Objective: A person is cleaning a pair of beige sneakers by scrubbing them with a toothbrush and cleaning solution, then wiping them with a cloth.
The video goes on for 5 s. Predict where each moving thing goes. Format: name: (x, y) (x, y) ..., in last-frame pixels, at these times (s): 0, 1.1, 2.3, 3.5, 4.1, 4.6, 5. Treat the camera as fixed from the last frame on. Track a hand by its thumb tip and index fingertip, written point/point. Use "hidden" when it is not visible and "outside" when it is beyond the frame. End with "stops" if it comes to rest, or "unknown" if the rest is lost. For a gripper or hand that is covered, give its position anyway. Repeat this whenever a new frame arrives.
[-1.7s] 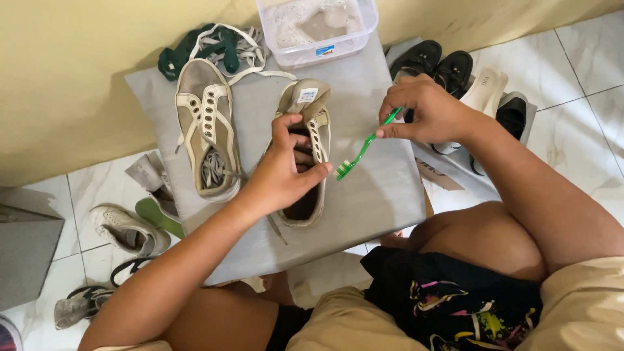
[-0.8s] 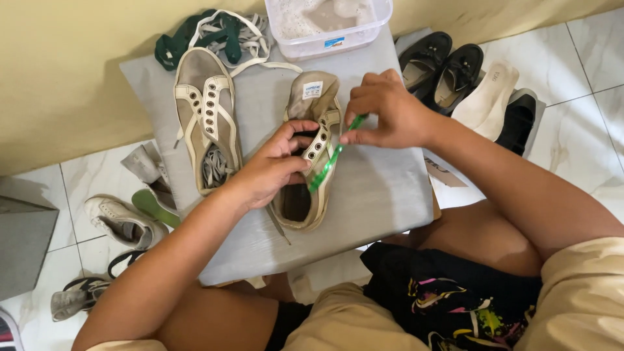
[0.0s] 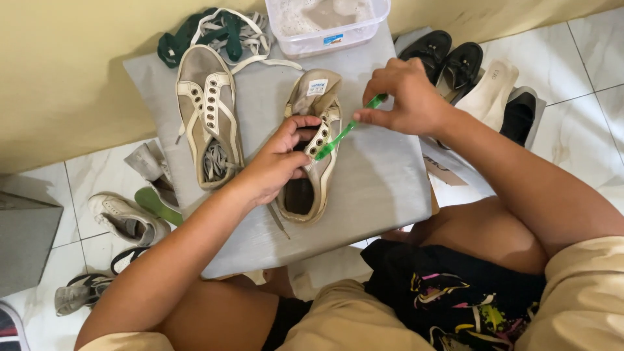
green toothbrush: (349, 128) (359, 122) (359, 132) (369, 104) (366, 107) (358, 111) (362, 109)
right hand: (352, 125)/(364, 112) (365, 125)/(378, 110) (363, 125)/(379, 116) (377, 97)/(389, 95) (371, 101)/(385, 100) (364, 102)/(377, 102) (369, 99)/(383, 100)

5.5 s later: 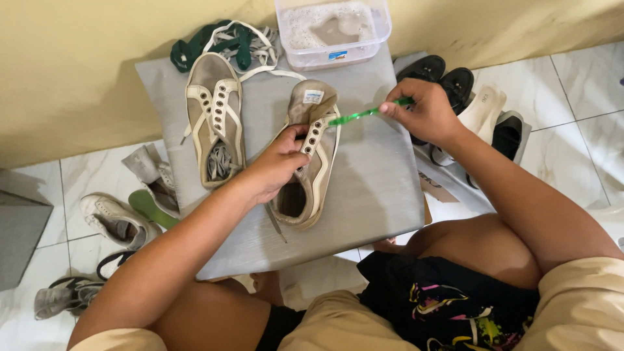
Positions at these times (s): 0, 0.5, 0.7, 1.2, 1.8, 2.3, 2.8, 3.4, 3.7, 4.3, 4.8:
green toothbrush: (371, 112) (387, 35) (373, 37) (358, 32) (355, 30) (358, 32) (355, 33) (355, 35) (357, 34) (380, 45) (409, 58)
right hand: (379, 104)/(388, 105) (410, 66)/(407, 48) (400, 46)/(395, 42) (373, 31)/(367, 29) (372, 36)/(369, 30) (372, 39)/(367, 35) (372, 41)/(367, 39) (377, 45)/(367, 43) (377, 44)/(369, 40) (406, 54)/(400, 43) (436, 75)/(429, 65)

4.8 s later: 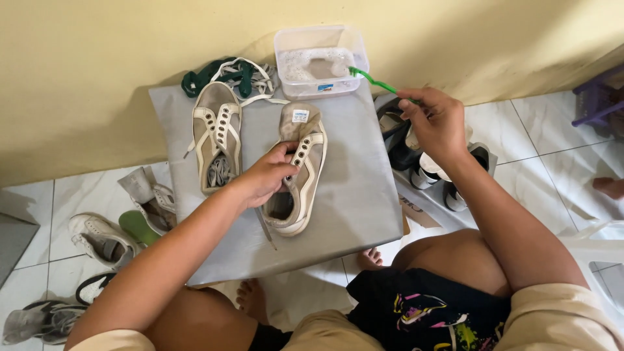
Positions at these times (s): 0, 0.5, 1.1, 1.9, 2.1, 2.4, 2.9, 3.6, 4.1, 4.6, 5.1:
green toothbrush: (383, 86) (380, 85) (393, 84) (395, 83) (397, 76) (383, 86) (393, 75) (395, 80) (356, 128) (332, 149) (338, 147)
beige sneaker with tongue pulled out: (296, 171) (296, 170) (296, 170) (296, 169) (296, 169) (296, 169) (295, 169) (292, 152) stops
left hand: (293, 170)/(299, 149) (295, 168)/(300, 146) (296, 167)/(301, 146) (296, 167)/(300, 146) (296, 168)/(299, 147) (296, 167)/(300, 146) (297, 167)/(301, 146) (288, 145)/(295, 124) (297, 147)/(303, 128) stops
right hand: (405, 99)/(399, 92) (396, 101)/(392, 92) (415, 98)/(410, 91) (417, 96)/(412, 90) (418, 89)/(415, 83) (404, 98)/(398, 91) (415, 90)/(410, 83) (422, 96)/(418, 88) (395, 115)/(386, 111) (360, 127)/(349, 116) (365, 126)/(352, 114)

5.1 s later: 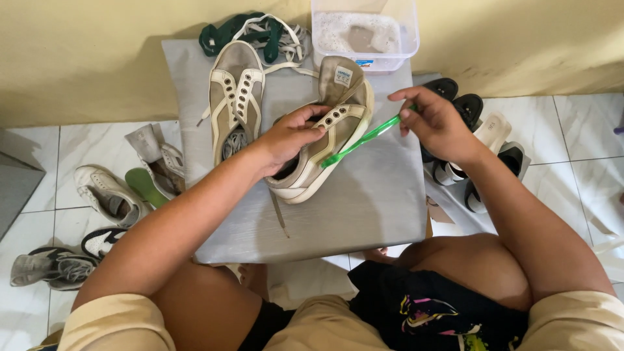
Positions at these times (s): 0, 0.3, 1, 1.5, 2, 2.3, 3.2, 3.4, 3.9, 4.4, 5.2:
green toothbrush: (369, 136) (354, 150) (368, 138) (364, 140) (362, 141) (371, 130) (354, 147) (367, 134) (377, 120) (352, 146) (375, 125)
right hand: (403, 116)/(392, 99) (392, 125)/(378, 111) (402, 115)/(392, 98) (398, 114)/(389, 97) (396, 114)/(387, 99) (404, 105)/(395, 88) (388, 117)/(381, 105) (399, 107)/(391, 94) (415, 96)/(409, 85) (386, 121)/(378, 109) (406, 102)/(400, 88)

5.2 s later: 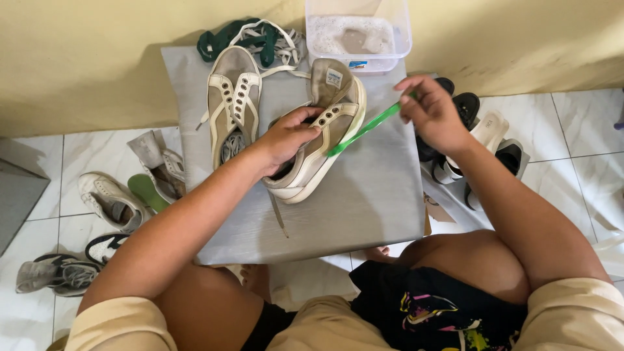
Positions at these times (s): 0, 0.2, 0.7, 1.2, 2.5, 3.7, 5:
green toothbrush: (371, 125) (370, 129) (371, 122) (373, 122) (376, 125) (387, 109) (374, 128)
left hand: (318, 129)/(324, 110) (319, 129)/(325, 109) (326, 130)/(328, 118) (326, 136)/(328, 132) (317, 133)/(319, 131) (313, 132)/(314, 128) (312, 131)/(313, 130)
right hand: (401, 102)/(395, 87) (402, 103)/(396, 91) (408, 99)/(404, 89) (411, 101)/(402, 94) (390, 109)/(408, 114) (402, 101)/(421, 104) (386, 116)/(408, 110)

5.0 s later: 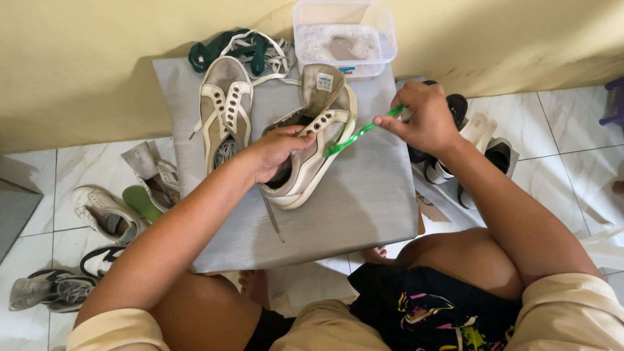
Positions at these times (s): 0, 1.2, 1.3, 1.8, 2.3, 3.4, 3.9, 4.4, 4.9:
green toothbrush: (365, 131) (359, 121) (346, 139) (344, 131) (360, 123) (341, 134) (374, 108) (385, 103) (378, 107)
left hand: (304, 137)/(306, 135) (314, 134)/(316, 133) (317, 134)/(319, 133) (315, 132)/(319, 132) (312, 131)/(316, 131) (313, 128)/(314, 132) (313, 129)/(314, 134) (317, 136)/(323, 134) (318, 137)/(324, 135)
right hand: (375, 119)/(397, 112) (372, 113)/(392, 110) (356, 127)/(378, 120) (356, 121)/(377, 119) (373, 113)/(392, 112) (355, 122)/(371, 120) (385, 102)/(403, 105) (398, 96)/(414, 103) (393, 99)/(409, 103)

